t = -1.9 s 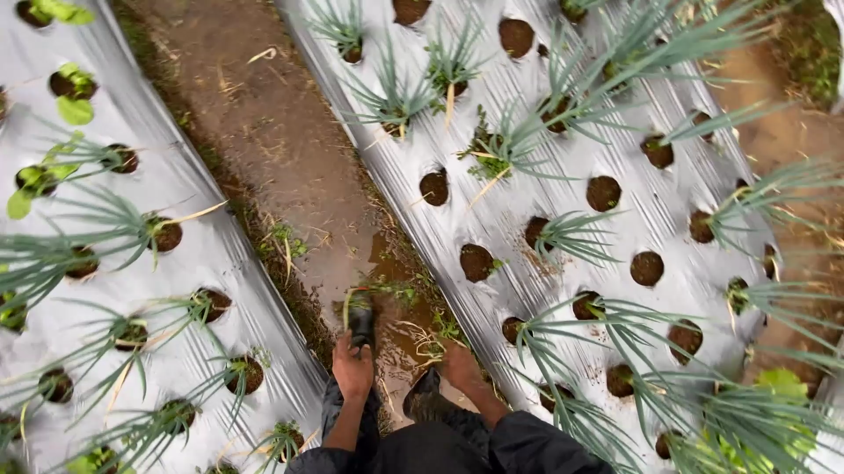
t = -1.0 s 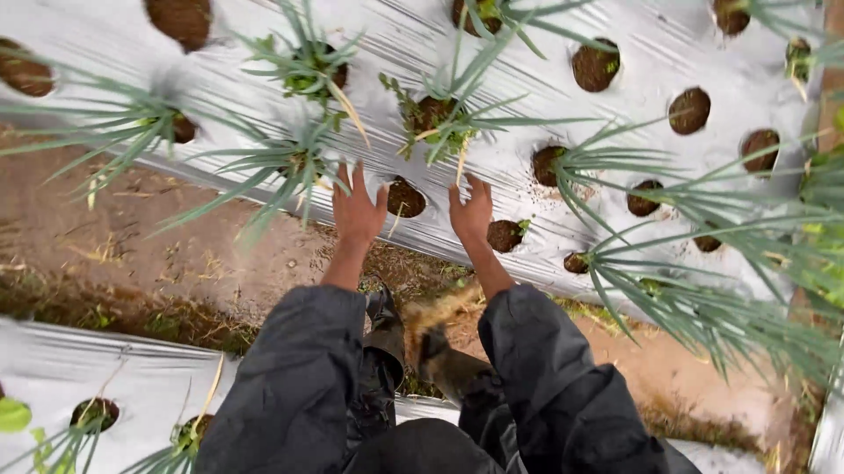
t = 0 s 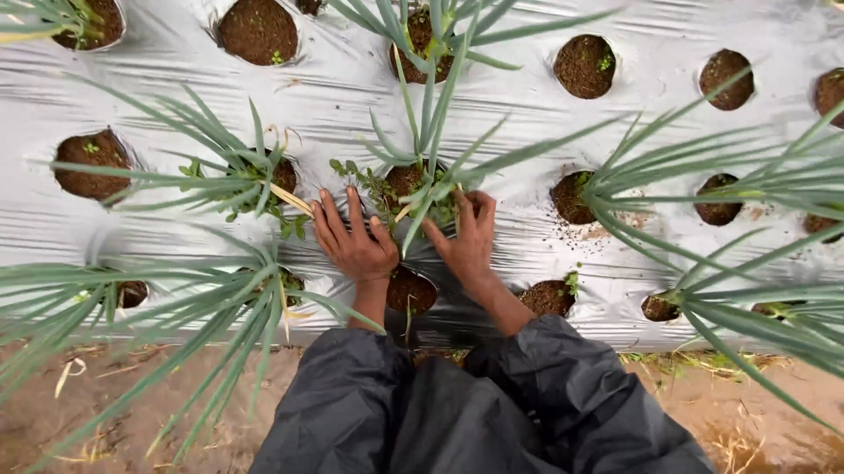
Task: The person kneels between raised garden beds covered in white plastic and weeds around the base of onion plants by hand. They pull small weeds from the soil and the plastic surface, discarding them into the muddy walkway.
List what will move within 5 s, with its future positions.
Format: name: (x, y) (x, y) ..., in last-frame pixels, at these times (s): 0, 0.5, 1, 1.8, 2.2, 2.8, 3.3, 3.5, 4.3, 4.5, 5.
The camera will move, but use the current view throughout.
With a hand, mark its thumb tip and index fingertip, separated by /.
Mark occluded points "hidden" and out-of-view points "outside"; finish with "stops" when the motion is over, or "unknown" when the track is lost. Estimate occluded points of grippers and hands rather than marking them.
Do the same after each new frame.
bunch of leafy green weeds: (443, 208) (459, 214) (474, 213) (483, 206) (454, 214) (497, 200) (454, 223) (429, 233) (392, 210) (392, 206) (425, 196)
left hand: (375, 218)/(351, 188) (373, 237)/(352, 209) (375, 235)/(355, 206) (377, 235)/(353, 206) (379, 237)/(353, 207) (376, 239)/(352, 209) (376, 240)/(351, 208) (372, 240)/(351, 207) (379, 242)/(353, 215) stops
right hand: (421, 219)/(452, 192) (458, 205)/(467, 208) (474, 207)/(477, 199) (468, 198)/(476, 196) (430, 227)/(462, 200) (486, 192)/(493, 195) (452, 222)/(457, 212) (426, 231)/(425, 220) (379, 209)/(393, 196) (384, 208)/(395, 199) (416, 188)/(411, 193)

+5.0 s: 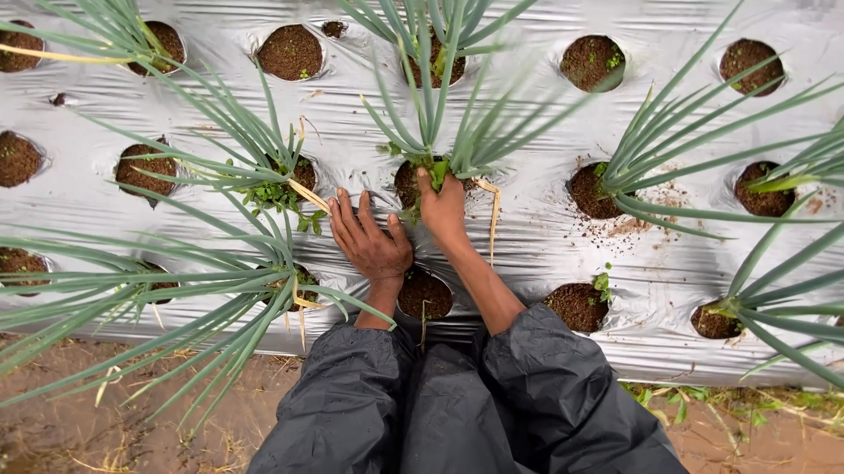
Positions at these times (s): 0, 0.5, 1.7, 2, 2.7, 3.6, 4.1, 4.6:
bunch of leafy green weeds: (434, 171) (484, 195) (443, 200) (435, 207) (474, 181) (467, 194) (454, 197) (452, 202)
left hand: (392, 213)/(364, 191) (390, 212)/(363, 190) (391, 211)/(364, 191) (392, 214)/(365, 192) (391, 214)/(365, 192) (392, 213)/(365, 191) (393, 213)/(364, 192) (351, 263)/(356, 250)
right hand: (429, 170)/(425, 180) (465, 213)/(482, 203) (451, 209)/(443, 191) (428, 217)/(434, 198) (470, 182)/(474, 171) (469, 201)/(468, 190) (443, 199)/(445, 185) (433, 200)/(439, 198)

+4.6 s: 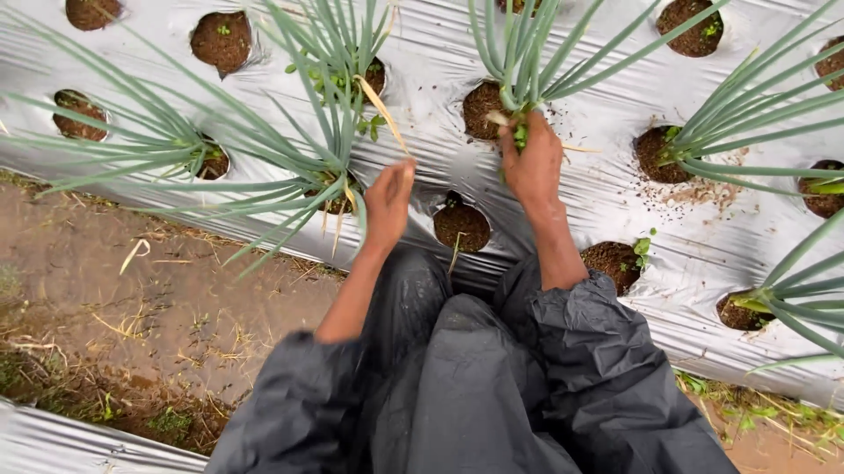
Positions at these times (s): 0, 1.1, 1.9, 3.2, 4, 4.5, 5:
bunch of leafy green weeds: (518, 134) (473, 171) (463, 175) (441, 201) (428, 206) (443, 191) (371, 97)
left hand: (409, 171)/(414, 163) (324, 191)/(320, 195) (342, 203)/(347, 204) (334, 196)/(337, 201) (394, 206)/(398, 197) (306, 251)/(300, 243) (282, 164)/(262, 152)
right hand: (501, 129)/(506, 129) (459, 164)/(449, 153) (450, 171)/(442, 162) (442, 211)/(449, 207) (405, 199)/(401, 184) (434, 183)/(428, 173) (349, 100)/(357, 84)

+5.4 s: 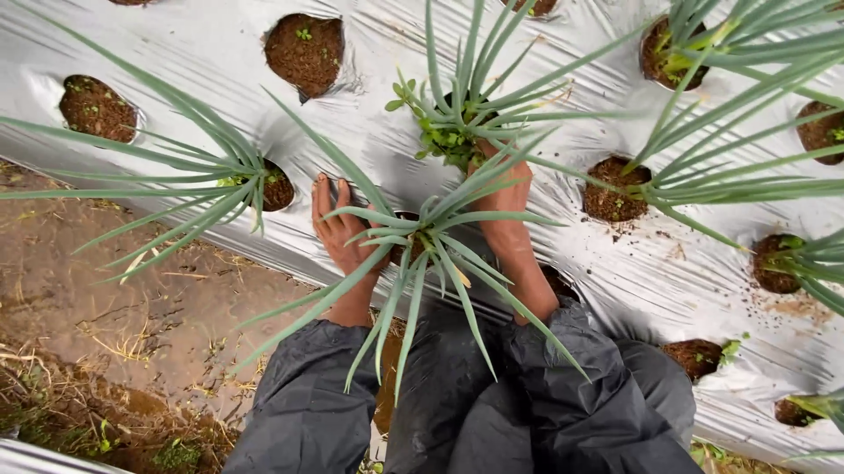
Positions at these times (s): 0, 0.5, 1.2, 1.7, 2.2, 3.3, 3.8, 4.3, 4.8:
bunch of leafy green weeds: (472, 158) (469, 162) (434, 148) (485, 154) (479, 154) (465, 155) (450, 168) (510, 171) (506, 70)
right hand: (474, 166)/(477, 154) (470, 175)/(468, 167) (439, 171)/(439, 152) (494, 171)/(504, 143) (474, 149)/(485, 150) (468, 146)/(477, 147) (451, 166)/(466, 152) (504, 176)/(514, 148) (474, 73)/(493, 88)

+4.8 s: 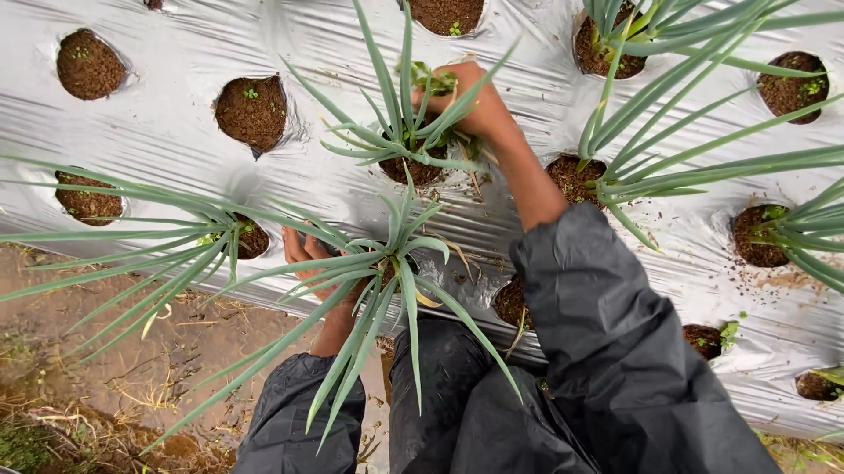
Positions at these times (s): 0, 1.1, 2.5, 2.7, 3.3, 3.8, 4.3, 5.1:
bunch of leafy green weeds: (438, 90) (474, 126) (391, 389) hidden hidden hidden hidden hidden
withered yellow onion leaf: (426, 299) (426, 299) (426, 299) (426, 299) (426, 299) (426, 299) (426, 299) (428, 269)
left hand: (334, 231)/(307, 216) (345, 233)/(310, 220) (332, 254)/(302, 232) (339, 247)/(304, 230) (337, 248)/(305, 230) (338, 246)/(307, 229) stops
right hand: (407, 98)/(430, 109) (475, 145)/(470, 124) (399, 405)/(388, 378) (402, 353)/(418, 346) (599, 211)/(598, 196) (406, 277)/(405, 271) (382, 268)/(402, 254) (457, 266)/(446, 245)

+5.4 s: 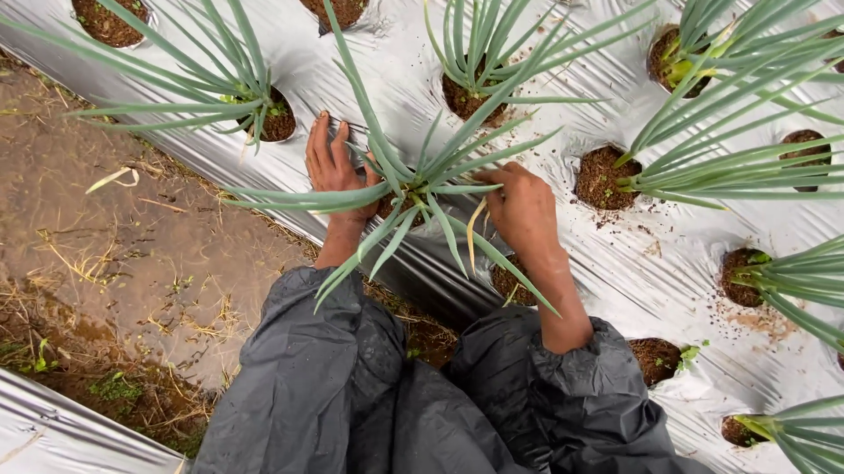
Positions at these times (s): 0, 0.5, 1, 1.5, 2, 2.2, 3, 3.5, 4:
withered yellow onion leaf: (473, 226) (476, 194) (358, 336) (338, 325) stops
left hand: (370, 152)/(346, 126) (372, 155)/(350, 129) (306, 219)/(320, 198) (224, 248)/(227, 252) (249, 238)/(253, 242) (241, 200)/(241, 167) (250, 158)/(221, 101) (255, 114)/(251, 112) (247, 120)/(240, 110)
right hand: (488, 192)/(476, 183) (471, 230)/(477, 206) (368, 329)/(355, 335) (313, 219)/(306, 186) (274, 144)/(275, 114) (301, 122)/(289, 86) (265, 119)/(263, 104) (257, 109)/(273, 91) (257, 108)/(274, 91)

